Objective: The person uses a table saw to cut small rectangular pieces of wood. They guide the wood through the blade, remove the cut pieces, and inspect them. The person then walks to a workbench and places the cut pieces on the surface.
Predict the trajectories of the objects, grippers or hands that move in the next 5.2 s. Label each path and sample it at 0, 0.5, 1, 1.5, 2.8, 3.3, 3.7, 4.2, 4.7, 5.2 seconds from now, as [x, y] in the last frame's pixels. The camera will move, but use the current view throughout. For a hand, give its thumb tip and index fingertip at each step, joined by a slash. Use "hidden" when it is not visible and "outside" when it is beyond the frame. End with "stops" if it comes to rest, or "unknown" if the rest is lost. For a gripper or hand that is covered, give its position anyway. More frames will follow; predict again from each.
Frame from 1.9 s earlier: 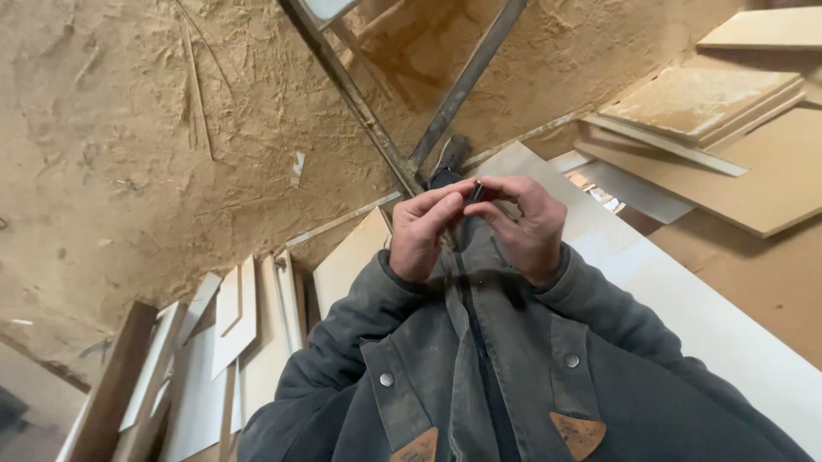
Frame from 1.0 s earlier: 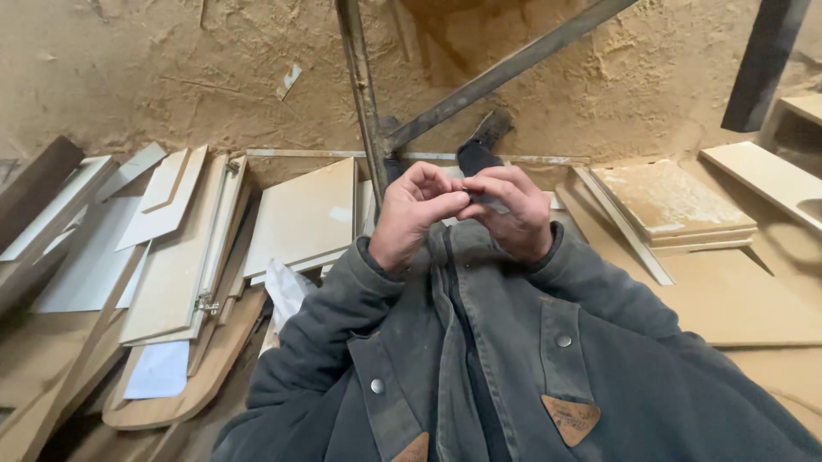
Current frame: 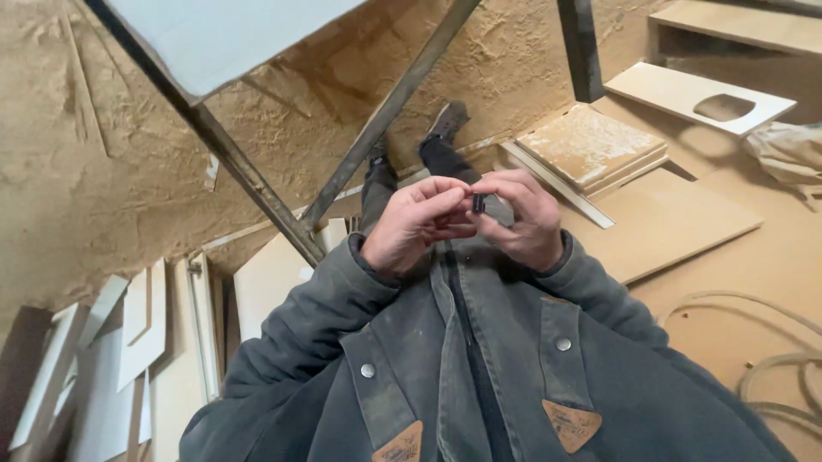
small wood piece with black face: [479, 203] [676, 139] outside outside hidden hidden hidden hidden hidden hidden
left hand: [453, 190]/[467, 191] [676, 142]/[675, 132] outside outside unknown
right hand: [473, 211]/[481, 184] [666, 148]/[704, 118] outside outside outside unknown

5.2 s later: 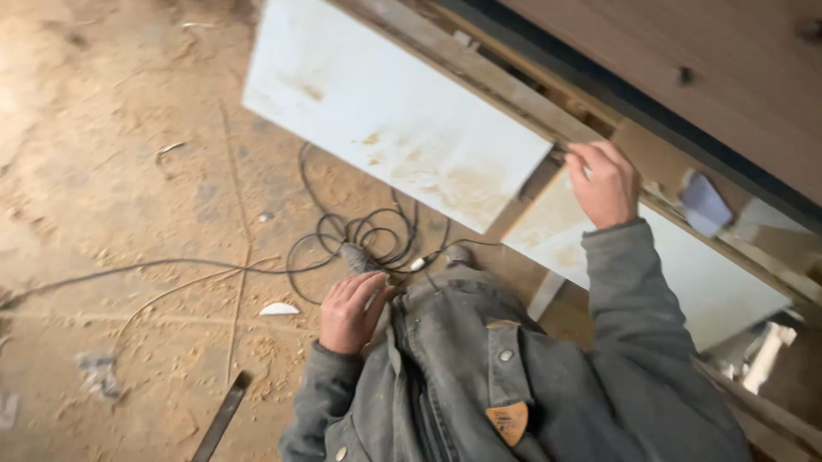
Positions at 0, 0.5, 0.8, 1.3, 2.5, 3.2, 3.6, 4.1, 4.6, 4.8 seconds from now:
small wood piece with black face: [685, 74] [685, 74] [685, 74] [685, 74] [685, 74] [697, 72] [773, 237] [782, 373] outside outside
left hand: [389, 292]/[381, 278] [279, 260]/[265, 248] [278, 208]/[268, 194] [291, 142]/[292, 123] [516, 261]/[522, 249] [587, 221]/[593, 208] [681, 266]/[692, 254] [795, 380]/[807, 373] outside outside
right hand: [571, 155]/[574, 148] [632, 137]/[629, 131] [531, 92]/[528, 87] [441, 70]/[446, 61] [671, 129]/[688, 120] [689, 70]/[703, 65] [767, 240]/[780, 229] [786, 386]/[786, 371] outside outside

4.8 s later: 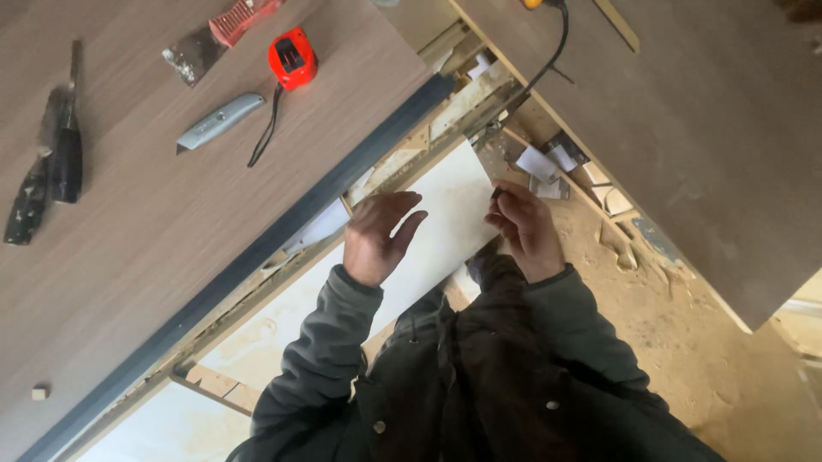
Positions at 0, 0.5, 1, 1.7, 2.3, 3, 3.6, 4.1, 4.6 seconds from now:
small wood piece with black face: [497, 194] [460, 66] [439, 94] [436, 101] [431, 102] [430, 85] [429, 89] [430, 85] [433, 83]
left hand: [424, 216]/[417, 201] [429, 119]/[406, 89] [427, 108]/[416, 81] [423, 110]/[412, 82] [426, 114]/[415, 90] [426, 111]/[415, 88] [425, 115]/[414, 90] [424, 122]/[413, 94] [423, 126]/[412, 98]
right hand: [505, 199]/[496, 184] [471, 64]/[462, 57] [443, 86]/[437, 84] [440, 92]/[435, 87] [436, 96]/[433, 89] [437, 82]/[437, 76] [435, 85]/[435, 80] [437, 81]/[436, 79] [442, 76]/[433, 79]

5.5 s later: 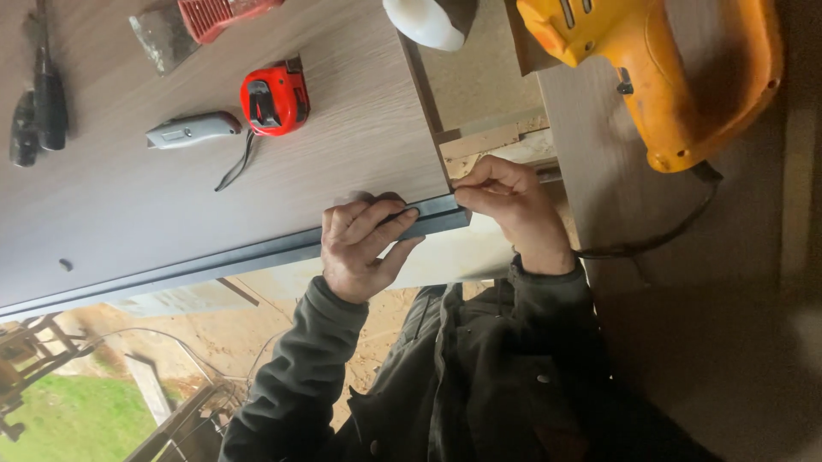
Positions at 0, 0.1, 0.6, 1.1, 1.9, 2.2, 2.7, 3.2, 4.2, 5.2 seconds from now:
small wood piece with black face: [453, 191] [454, 191] [477, 170] [500, 192] [372, 341] [185, 338] [171, 306] [162, 285] hidden hidden
small tan wood piece: [66, 264] [66, 264] [66, 264] [66, 264] [66, 264] hidden hidden hidden [110, 405] [18, 388]
left hand: [417, 239]/[411, 217] [416, 239]/[410, 217] [418, 241]/[412, 217] [420, 245]/[394, 204] [393, 349]/[356, 335] [342, 396]/[316, 385] outside outside [64, 450]/[70, 436] outside/[4, 392]
right hand: [461, 197]/[468, 194] [464, 195]/[470, 189] [491, 164]/[490, 160] [518, 192]/[520, 182] [414, 309]/[422, 305] [217, 291]/[212, 288] [167, 228]/[157, 225] [79, 264]/[67, 255] [55, 452]/outside outside

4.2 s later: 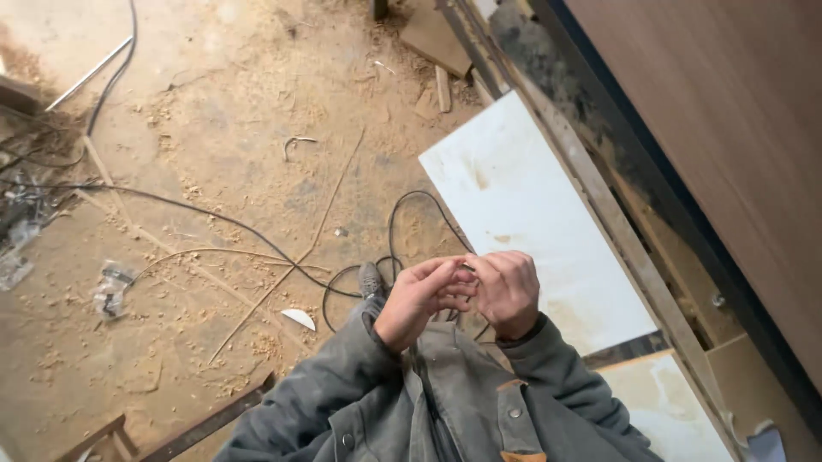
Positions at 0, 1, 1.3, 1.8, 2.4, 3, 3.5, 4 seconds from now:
small tan wood piece: [465, 266] outside outside outside outside outside outside outside
left hand: [446, 260]/[466, 257] outside outside outside outside outside outside outside
right hand: [478, 271]/[472, 252] outside outside outside outside outside stops

